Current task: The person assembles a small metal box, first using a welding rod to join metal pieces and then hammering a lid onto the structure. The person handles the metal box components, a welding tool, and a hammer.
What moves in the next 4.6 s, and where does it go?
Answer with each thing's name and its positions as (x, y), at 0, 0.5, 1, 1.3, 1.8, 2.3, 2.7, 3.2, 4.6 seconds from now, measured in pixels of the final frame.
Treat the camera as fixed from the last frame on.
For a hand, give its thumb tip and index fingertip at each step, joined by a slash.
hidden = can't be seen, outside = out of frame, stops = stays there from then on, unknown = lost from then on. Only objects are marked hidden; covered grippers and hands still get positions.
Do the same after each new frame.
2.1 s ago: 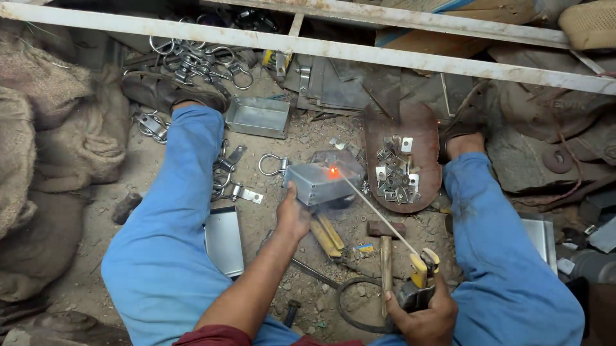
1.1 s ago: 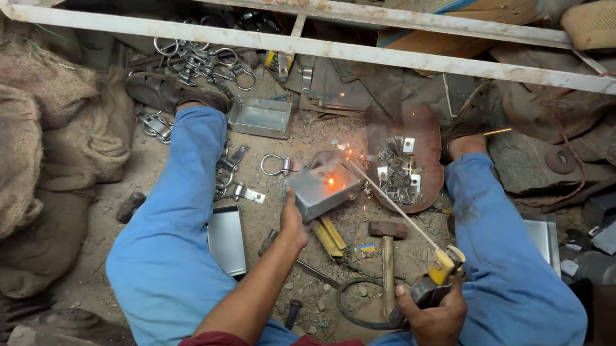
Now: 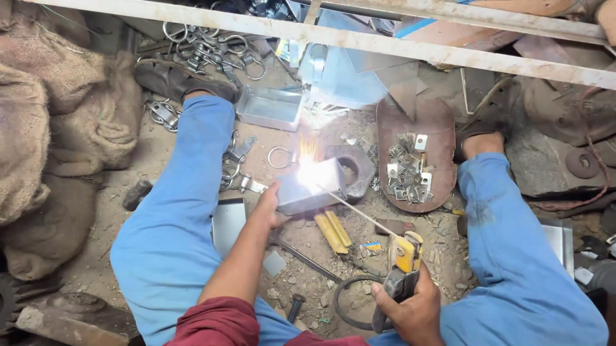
small shiny metal box: (310, 187) (310, 187) (309, 186) (310, 187) (310, 186) (309, 184) (310, 185) (311, 185) (328, 168)
yellow and black welding holder with rod: (404, 258) (408, 255) (403, 258) (419, 258) (408, 254) (408, 257) (409, 255) (452, 253) (473, 257)
left hand: (278, 181)/(292, 184) (276, 183)/(292, 187) (278, 183)/(290, 186) (277, 183)/(291, 185) (276, 182)/(292, 186) (276, 184)/(285, 190) (278, 182)/(290, 186) (277, 181)/(293, 184) (300, 145)/(306, 156)
right hand: (377, 288)/(397, 263) (376, 284)/(397, 258) (373, 286)/(395, 258) (381, 282)/(406, 258) (377, 283)/(397, 260) (377, 289)/(398, 265) (382, 286)/(404, 256) (407, 275)/(429, 262) (422, 273)/(446, 262)

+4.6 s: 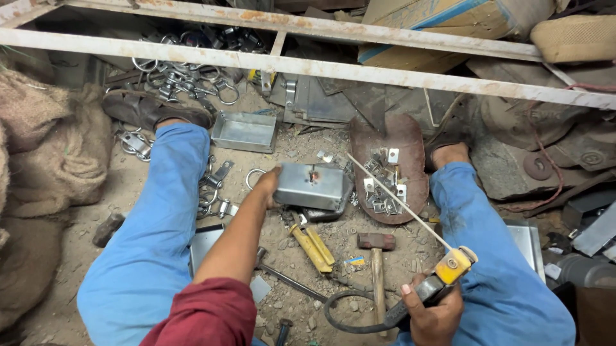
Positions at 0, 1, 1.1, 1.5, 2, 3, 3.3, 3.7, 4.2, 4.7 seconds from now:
small shiny metal box: (310, 186) (324, 181) stops
yellow and black welding holder with rod: (452, 267) (414, 266) (413, 262) (408, 261) (407, 264) (413, 262) (441, 261) (433, 261) (456, 261) (455, 255)
left hand: (281, 165)/(288, 176) (363, 268)/(373, 264) (384, 308)/(391, 280) (384, 309)/(386, 289) (381, 308)/(384, 298) (381, 305)/(386, 288) (364, 294)/(367, 282) (358, 294)/(351, 287) (356, 296)/(350, 285) (352, 302)/(347, 290)
right hand: (406, 287)/(428, 274) (383, 284)/(414, 268) (383, 281)/(412, 266) (380, 283)/(413, 262) (376, 284)/(406, 269) (382, 282)/(413, 265) (399, 279)/(430, 262) (393, 282)/(421, 267) (410, 279)/(440, 268) (410, 272)/(437, 261)

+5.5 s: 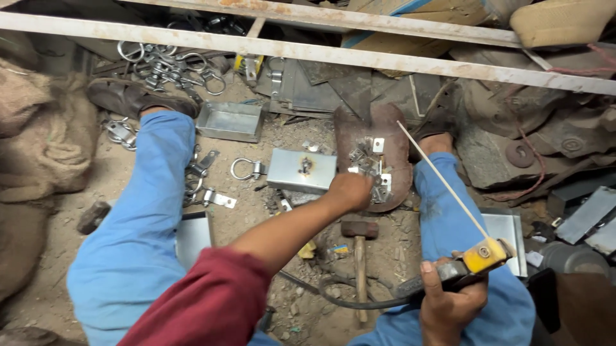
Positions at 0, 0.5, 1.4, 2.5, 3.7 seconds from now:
yellow and black welding holder with rod: (481, 259) (476, 259) (475, 258) (484, 256) (411, 278)
small metal bracket with hole: hidden hidden hidden (341, 201) (286, 193)
left hand: (363, 194)/(362, 190) (370, 178)/(364, 172) (376, 161)/(363, 159) (342, 206)/(345, 207) (286, 197)/(289, 200)
right hand: (424, 262)/(455, 254) (426, 265)/(452, 257) (422, 263)/(449, 256) (428, 264)/(457, 257) (373, 299)/(401, 273)

